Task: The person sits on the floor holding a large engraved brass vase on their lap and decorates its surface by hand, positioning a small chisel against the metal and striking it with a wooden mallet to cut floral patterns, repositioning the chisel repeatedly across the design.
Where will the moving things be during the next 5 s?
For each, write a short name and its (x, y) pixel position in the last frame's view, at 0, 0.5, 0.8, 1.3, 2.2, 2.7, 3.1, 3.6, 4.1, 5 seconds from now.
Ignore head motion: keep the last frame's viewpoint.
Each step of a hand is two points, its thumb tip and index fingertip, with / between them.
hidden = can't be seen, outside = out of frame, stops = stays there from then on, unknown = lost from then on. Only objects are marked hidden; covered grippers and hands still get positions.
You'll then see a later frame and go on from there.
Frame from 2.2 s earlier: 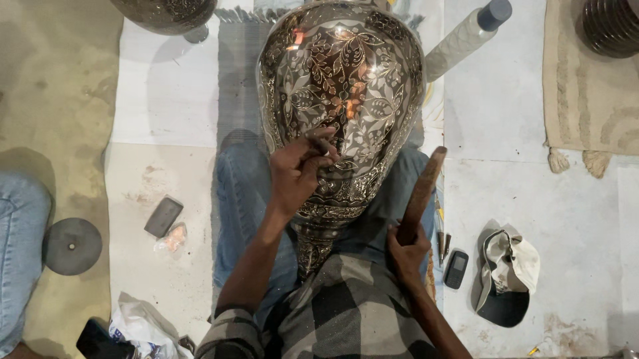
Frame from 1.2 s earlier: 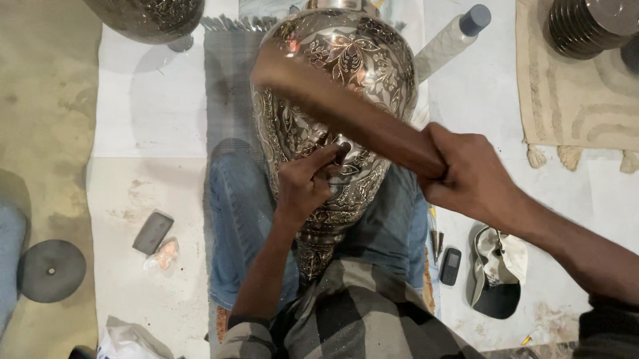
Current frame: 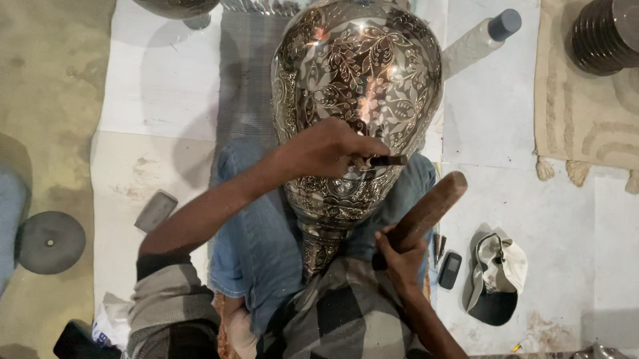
wooden mallet stick: (423, 216) (420, 207) (426, 214) (461, 237) (443, 246) (416, 220) (410, 218) (454, 257) (415, 218) (425, 233)
small metal chisel: (383, 161) (382, 178) (380, 180) (378, 182) (374, 188) (371, 189) (371, 189) (374, 186) (383, 158) (373, 184)
left hand: (356, 152)/(388, 154) (360, 165)/(389, 175) (361, 161)/(392, 174) (357, 160)/(388, 175) (361, 167)/(372, 178) (354, 168)/(366, 176) (356, 171)/(369, 185) (348, 166)/(376, 180) (362, 164)/(388, 154) (350, 164)/(373, 177)
right hand: (379, 236)/(383, 234) (394, 228)/(401, 228) (412, 223)/(420, 230) (414, 224)/(420, 222) (413, 226)/(421, 230) (405, 230)/(415, 229) (402, 233)/(411, 227) (404, 224)/(413, 227) (381, 232)/(385, 232) (383, 219)/(396, 221)

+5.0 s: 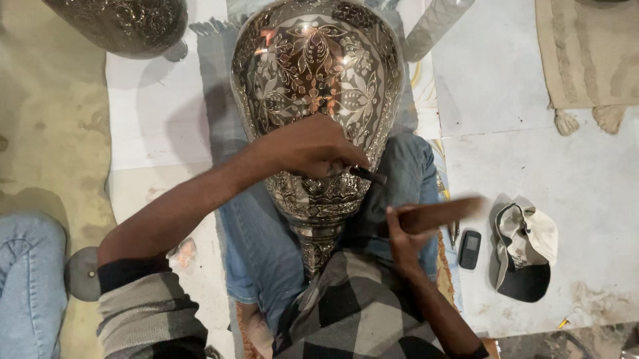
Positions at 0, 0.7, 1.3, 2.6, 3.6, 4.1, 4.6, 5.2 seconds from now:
wooden mallet stick: (435, 215) (400, 185) (451, 199) (400, 187) (376, 84) (335, 108) (331, 79) (336, 70)
small metal chisel: (365, 175) (360, 166) (359, 169) (357, 163) (330, 128) (332, 135) (338, 126) (341, 126)
left hand: (339, 159)/(364, 168) (343, 161)/(365, 162) (332, 159)/(359, 162) (336, 154)/(367, 155) (311, 134)/(324, 119) (320, 133)/(328, 120) (322, 132)/(332, 120) (324, 132)/(335, 119)
right hand: (390, 207)/(403, 207) (376, 212)/(386, 209) (394, 200)/(402, 195) (392, 220)/(399, 216) (420, 162)/(424, 125) (419, 147)/(418, 117) stops

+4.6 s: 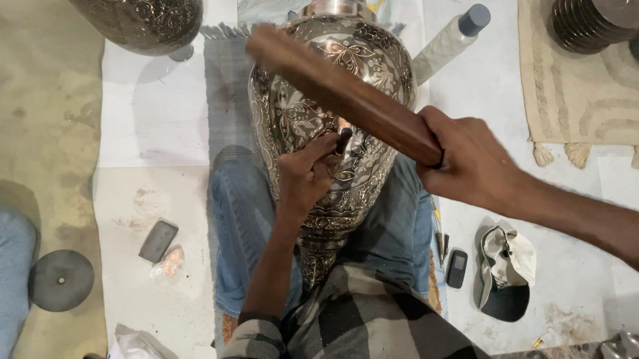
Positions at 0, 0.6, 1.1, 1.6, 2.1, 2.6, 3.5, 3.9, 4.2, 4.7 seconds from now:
wooden mallet stick: (345, 96) (350, 88) (347, 103) (343, 115) (346, 122) (349, 112) (306, 110) (301, 121) (263, 107) (290, 120)
small metal chisel: (342, 142) (345, 141) (347, 142) (347, 148) (343, 151) (334, 147) (312, 141) (319, 147) (314, 143) (321, 146)
left hand: (326, 146)/(337, 135) (328, 146)/(341, 134) (328, 144)/(341, 135) (329, 149)/(342, 137) (327, 149)/(339, 139) (328, 146)/(337, 139) (319, 146)/(316, 134) (318, 149)/(320, 138) (321, 148)/(318, 137) (317, 145)/(315, 133)
right hand: (423, 171)/(424, 142) (426, 171)/(426, 142) (422, 168)/(427, 140) (425, 170)/(426, 143) (429, 170)/(426, 139) (429, 170)/(429, 145) (417, 132)/(400, 101) (405, 134)/(384, 100) (390, 124)/(364, 96) (393, 125)/(371, 95)

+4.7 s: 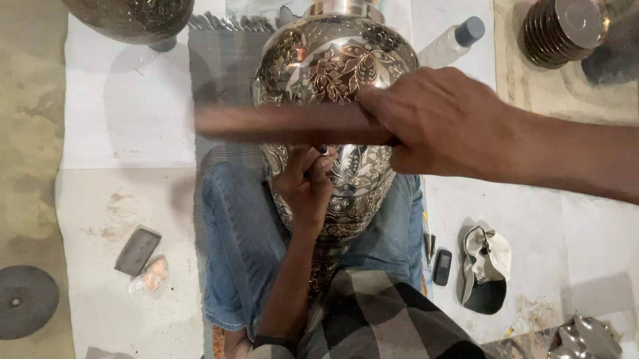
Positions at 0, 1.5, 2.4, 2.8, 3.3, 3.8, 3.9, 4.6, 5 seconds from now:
wooden mallet stick: (298, 124) (278, 79) (293, 110) (255, 82) (257, 81) (300, 109) (318, 105) (426, 133) (397, 109)
small metal chisel: (323, 150) (322, 143) (315, 152) (318, 149) (322, 151) (284, 146) (301, 145) (299, 142) (325, 156)
left hand: (318, 148)/(317, 136) (319, 152)/(328, 150) (319, 161)/(312, 140) (320, 160)/(314, 140) (323, 160)/(328, 151) (310, 154)/(295, 140) (317, 153)/(309, 139) (318, 156)/(301, 133) (328, 160)/(325, 144)
right hand: (404, 132)/(383, 101) (412, 139)/(395, 108) (411, 148)/(396, 113) (409, 141)/(394, 104) (396, 145)/(386, 111) (409, 150)/(397, 119) (408, 158)/(399, 132) (389, 202)/(399, 195) (391, 188)/(397, 168)

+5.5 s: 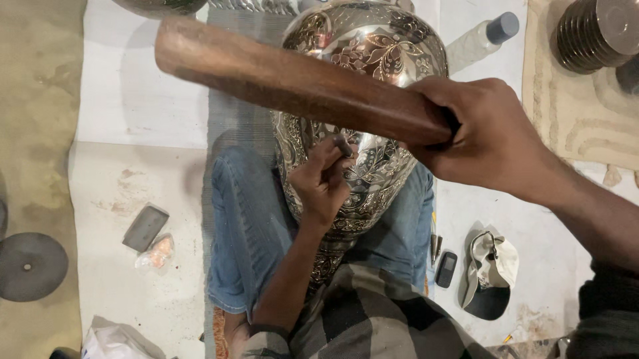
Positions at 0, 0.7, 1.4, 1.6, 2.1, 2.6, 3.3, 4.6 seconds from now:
wooden mallet stick: (305, 83) (348, 113) (303, 96) (287, 116) (310, 116) (344, 68) (329, 51) (459, 118)
small metal chisel: (342, 147) (353, 144) (326, 152) (328, 152) (304, 142) (331, 126) (301, 114) (298, 124)
left hand: (341, 153)/(339, 135) (342, 155)/(346, 134) (329, 161)/(319, 137) (335, 157)/(325, 141) (323, 146)/(306, 131) (332, 135)/(329, 116) (325, 131)/(310, 109) (320, 139)/(305, 116)
right hand: (412, 150)/(401, 104) (455, 140)/(451, 121) (428, 156)/(420, 121) (419, 147)/(405, 111) (413, 154)/(402, 126) (424, 134)/(422, 92) (416, 131)/(421, 106) (402, 181)/(411, 181)

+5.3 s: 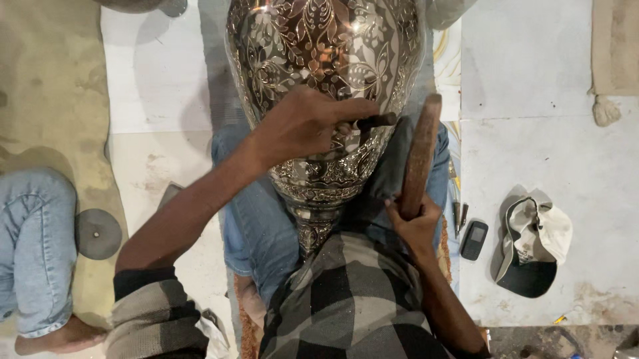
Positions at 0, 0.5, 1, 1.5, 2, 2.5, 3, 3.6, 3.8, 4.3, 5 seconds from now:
wooden mallet stick: (420, 160) (414, 116) (475, 98) (401, 101) (480, 110) (402, 112) (501, 129) (479, 133) (405, 122) (477, 123) (470, 116)
small metal chisel: (373, 123) (369, 118) (367, 122) (366, 124) (364, 128) (365, 131) (365, 134) (368, 135) (366, 124) stops
left hand: (337, 111)/(374, 104) (334, 119)/(372, 104) (338, 121)/(370, 112) (329, 118)/(368, 113) (330, 118)/(365, 117) (330, 119)/(368, 120) (327, 121)/(367, 123) (327, 123)/(372, 123) (340, 120)/(373, 116) (323, 119)/(368, 118) (335, 122)/(373, 117)
right hand: (389, 203)/(399, 199) (401, 183)/(416, 171) (421, 173)/(430, 162) (419, 169)/(427, 160) (411, 180)/(415, 166) (408, 185)/(415, 174) (406, 182)/(413, 173) (406, 178)/(415, 175) (407, 192)/(415, 180) (404, 189)/(415, 185) (406, 185)/(417, 177)

